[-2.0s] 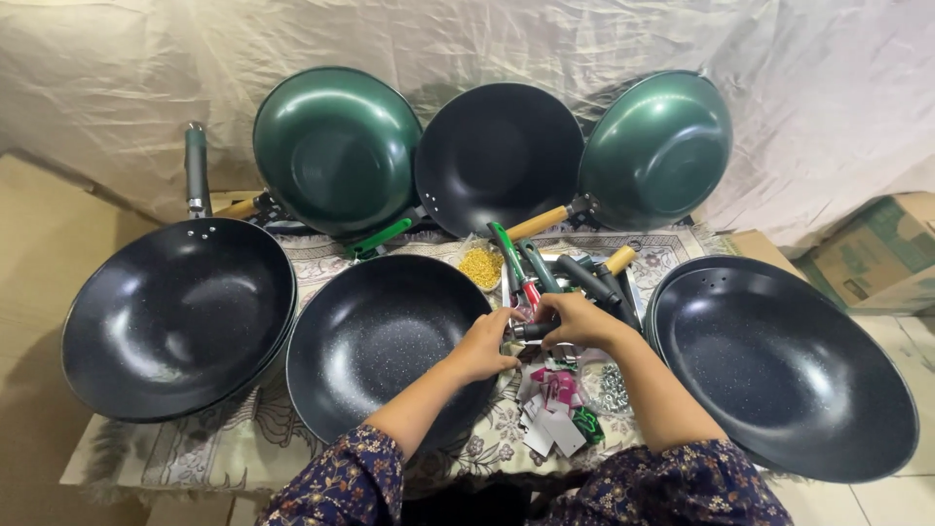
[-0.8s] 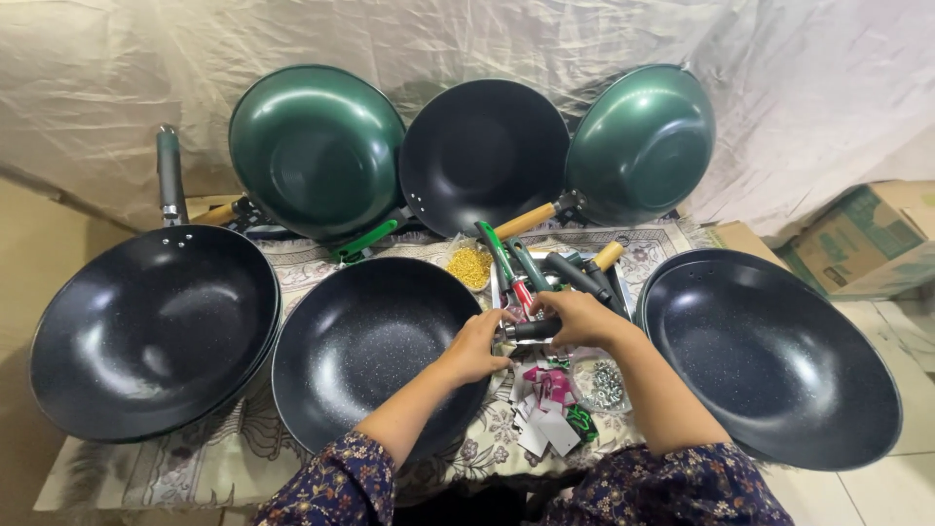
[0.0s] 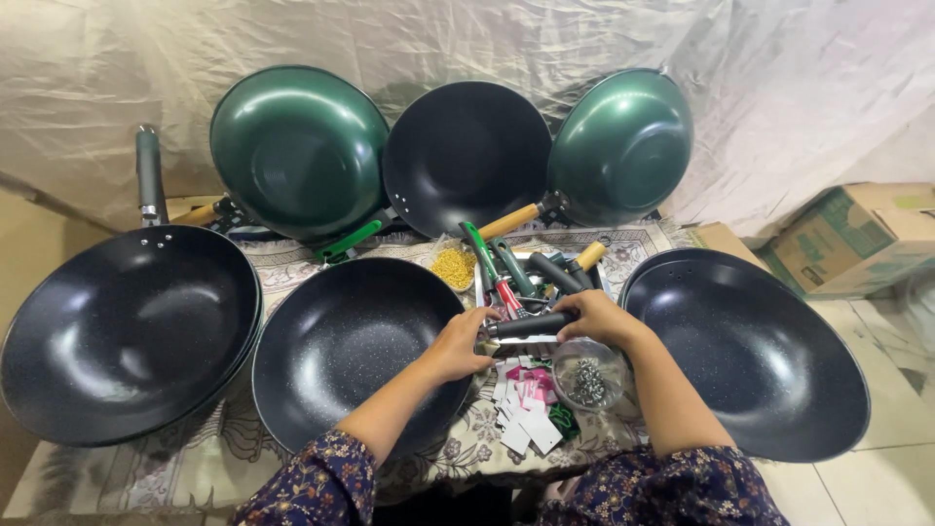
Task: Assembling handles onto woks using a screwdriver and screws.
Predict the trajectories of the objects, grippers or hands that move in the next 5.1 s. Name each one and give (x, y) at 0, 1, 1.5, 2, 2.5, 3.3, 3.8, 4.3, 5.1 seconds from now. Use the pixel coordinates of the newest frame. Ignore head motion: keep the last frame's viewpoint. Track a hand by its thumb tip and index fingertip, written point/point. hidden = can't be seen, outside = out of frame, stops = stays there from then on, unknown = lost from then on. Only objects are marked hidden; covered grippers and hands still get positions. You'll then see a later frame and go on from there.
left hand: (489, 366)/(499, 319) (485, 366)/(500, 322) (496, 367)/(498, 319) (532, 351)/(530, 316) (511, 343)/(509, 320) (525, 324)/(517, 303) (531, 307)/(528, 295) (532, 314)/(533, 298) (554, 295)/(550, 287)
right hand: (558, 342)/(553, 313) (567, 343)/(562, 313) (567, 339)/(559, 308) (568, 341)/(562, 312) (563, 303)/(554, 295) (568, 304)/(564, 299) (571, 319)/(564, 317) (574, 318)/(562, 310) (584, 278)/(580, 276)

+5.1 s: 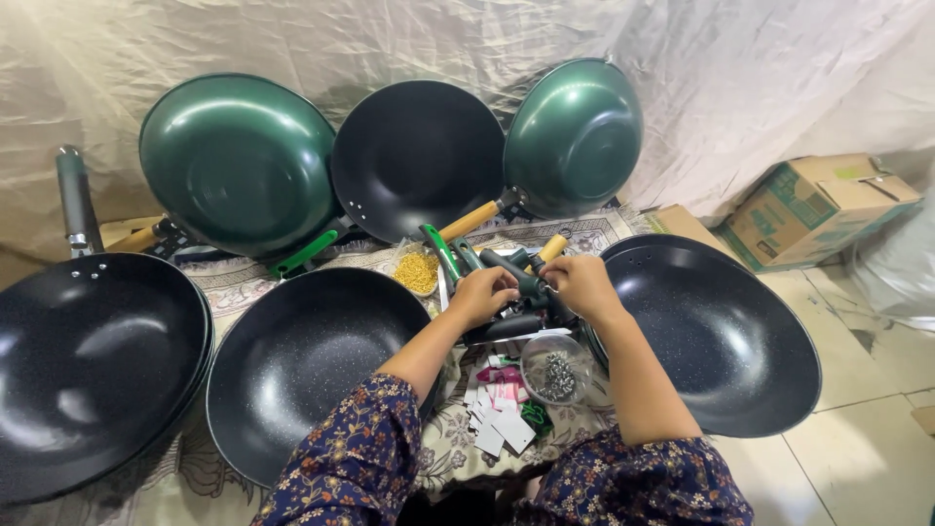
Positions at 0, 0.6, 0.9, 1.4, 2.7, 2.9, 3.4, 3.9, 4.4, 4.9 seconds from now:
long eye bolt with dark green end cap: (529, 285) (526, 285) (526, 296) (558, 294) (589, 289) (594, 292) (611, 298) (595, 305) (583, 303) (567, 307)
left hand: (518, 293)/(514, 285) (508, 289)/(506, 286) (507, 305)/(509, 292) (503, 299)/(505, 294) (507, 354)/(495, 320) (494, 349)/(484, 330) stops
right hand: (547, 273)/(543, 272) (548, 281)/(544, 266) (543, 293)/(540, 277) (575, 279)/(577, 278) (614, 273)/(611, 271) (621, 273)/(618, 272) (642, 277)/(639, 276) (634, 279)/(630, 279) (623, 280)/(620, 279) (611, 280)/(606, 281)

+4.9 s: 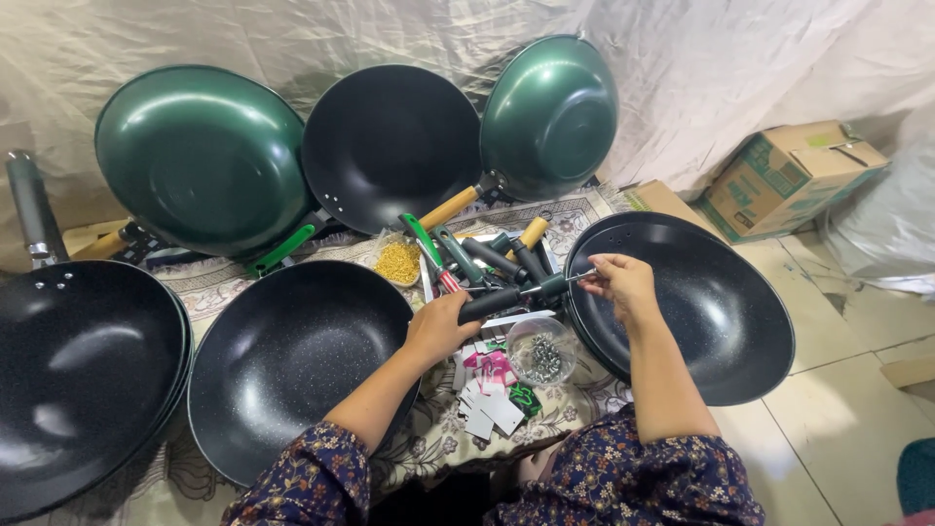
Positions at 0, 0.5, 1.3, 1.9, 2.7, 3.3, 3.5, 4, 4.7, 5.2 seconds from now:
black cylindrical wok handle: (488, 304) (488, 303) (487, 305) (486, 308) (503, 304) stops
long eye bolt with dark green end cap: (554, 285) (533, 290) stops
left hand: (478, 329)/(470, 309) (476, 327)/(469, 309) (474, 328)/(466, 309) (479, 331)/(469, 310) (529, 312)/(516, 293) (524, 312)/(513, 293) stops
right hand: (596, 256)/(591, 257) (563, 261)/(558, 263) (545, 273)/(540, 274) (531, 304)/(530, 280) (547, 302)/(533, 279) (556, 279)/(551, 278) (552, 280)/(546, 277) (550, 295)/(544, 277) (545, 298)/(543, 277) (551, 282)/(546, 278)

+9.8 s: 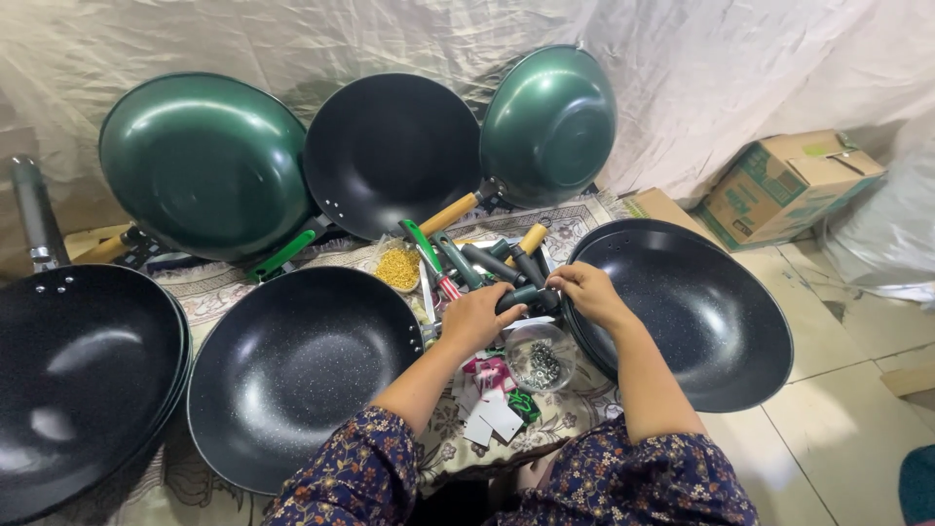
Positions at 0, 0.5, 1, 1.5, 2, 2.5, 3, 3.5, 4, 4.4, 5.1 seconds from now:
right hand: (551, 279)/(546, 281) (545, 298)/(550, 286) (551, 290)/(551, 272) (548, 276)/(547, 278) (547, 299)/(551, 280) (550, 280)/(554, 271) (551, 279)/(552, 277) (549, 298)/(550, 279) (548, 281)/(551, 272) (550, 300)/(550, 274) (547, 282)/(549, 282)

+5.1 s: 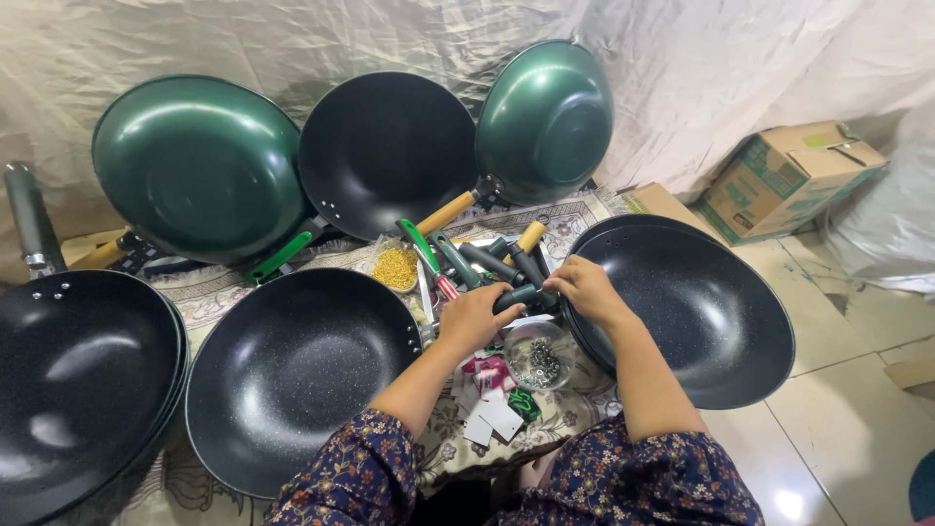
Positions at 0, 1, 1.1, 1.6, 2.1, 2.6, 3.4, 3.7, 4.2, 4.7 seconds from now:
right hand: (545, 280)/(547, 280) (545, 278)/(543, 275) (546, 280)/(549, 278) (548, 305)/(546, 280) (545, 293)/(541, 281) (542, 285)/(544, 284) (551, 305)/(548, 290) (551, 295)/(545, 291) (541, 287)/(545, 282) (541, 285)/(538, 284)

